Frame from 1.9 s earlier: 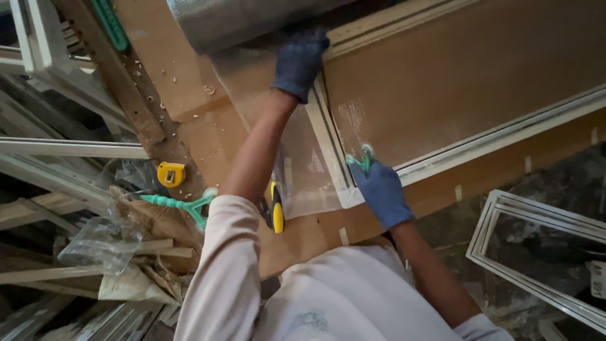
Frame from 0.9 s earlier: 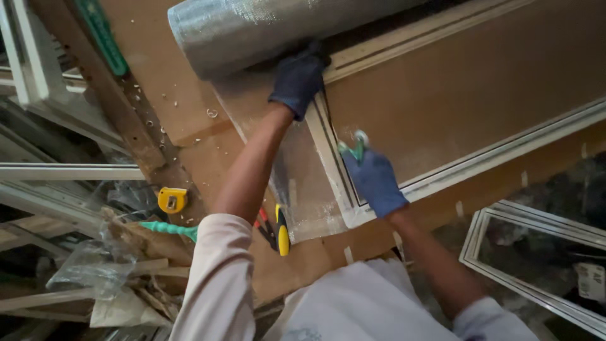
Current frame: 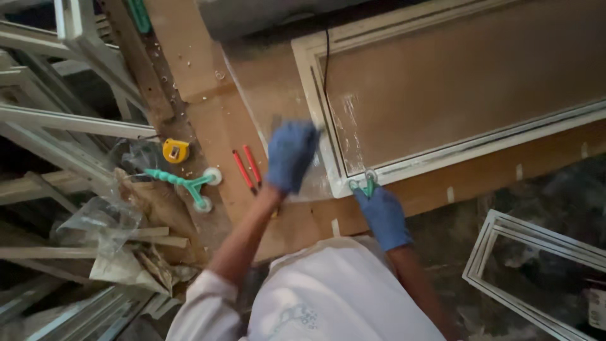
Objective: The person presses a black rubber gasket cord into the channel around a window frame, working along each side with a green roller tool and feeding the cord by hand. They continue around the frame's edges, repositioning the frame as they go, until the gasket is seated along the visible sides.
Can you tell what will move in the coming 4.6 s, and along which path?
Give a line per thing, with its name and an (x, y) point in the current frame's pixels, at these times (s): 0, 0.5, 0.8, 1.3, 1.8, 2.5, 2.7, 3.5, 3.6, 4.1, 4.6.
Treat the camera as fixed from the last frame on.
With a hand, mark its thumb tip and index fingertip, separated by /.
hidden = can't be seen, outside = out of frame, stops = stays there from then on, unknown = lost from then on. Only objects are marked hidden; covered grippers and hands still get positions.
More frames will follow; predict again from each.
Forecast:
green spline roller tool: (367, 189) (379, 192) (394, 201) (411, 196) (429, 217) (381, 164) (389, 120) (353, 76) (351, 72) (338, 41) (345, 63)
black rubber gasket cord: (327, 59) (327, 59) (327, 59) (327, 59) (327, 59) (337, 56) (339, 60) (345, 152) (344, 138) (335, 150) (355, 155)
white window frame with mesh: (473, 85) (473, 85) (488, 82) (477, 75) (472, 79) stops
left hand: (321, 135)/(309, 138) (321, 189)/(324, 193) (331, 182)/(332, 194) (331, 175)/(324, 184) (361, 215)/(347, 223) (336, 66)/(327, 68) (335, 72)/(328, 68) (344, 187)/(351, 165) (335, 174)/(342, 149) (346, 172)/(348, 159) (364, 173)/(359, 170)
right hand: (355, 188)/(368, 197) (374, 194)/(373, 193) (395, 200)/(391, 198) (413, 199)/(422, 175) (434, 218)/(422, 198) (377, 158)/(367, 150) (373, 118)/(364, 115) (335, 89)/(347, 101) (335, 84)/(347, 95) (328, 57)/(340, 65) (333, 78)/(342, 87)

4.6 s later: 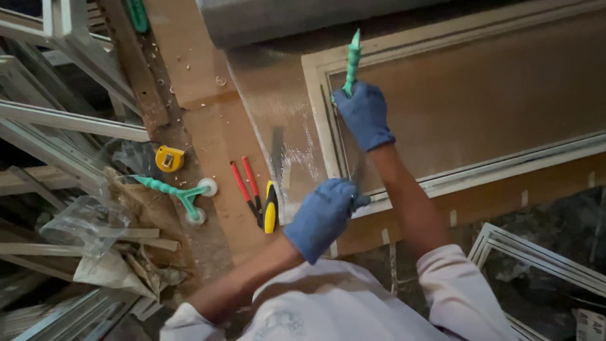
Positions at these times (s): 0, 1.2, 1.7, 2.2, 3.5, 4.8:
green spline roller tool: (350, 74) (371, 77) (373, 157) (364, 134) (358, 95) (368, 173)
black rubber gasket cord: (356, 180) (282, 102) (324, 72) (326, 50) (332, 69) (330, 66)
left hand: (364, 199)/(359, 195) (307, 103)/(314, 98) (347, 94)/(329, 106) (336, 71)/(326, 64) (336, 63)/(336, 59) (337, 54)/(331, 51)
right hand: (336, 90)/(346, 99) (348, 89)/(346, 96) (350, 150)/(353, 149) (343, 128)/(346, 138) (337, 95)/(345, 108) (355, 172)/(362, 177)

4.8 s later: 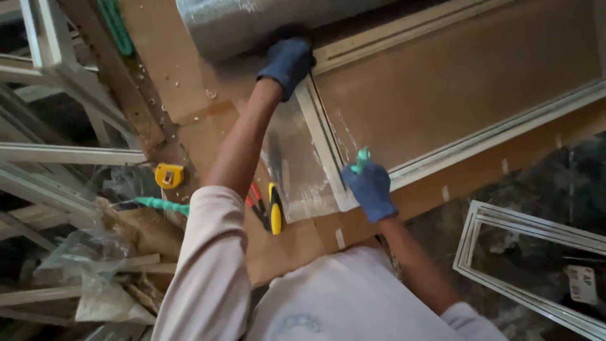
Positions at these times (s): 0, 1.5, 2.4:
green spline roller tool: (360, 163) (405, 225) (469, 186)
black rubber gasket cord: (311, 66) (293, 92) hidden
white window frame with mesh: (464, 85) (511, 109) (535, 96)
left hand: (314, 55)/(309, 53) (369, 193)/(360, 190) (411, 169)/(412, 165)
right hand: (347, 164)/(355, 168) (404, 226)/(410, 224) (460, 191)/(452, 181)

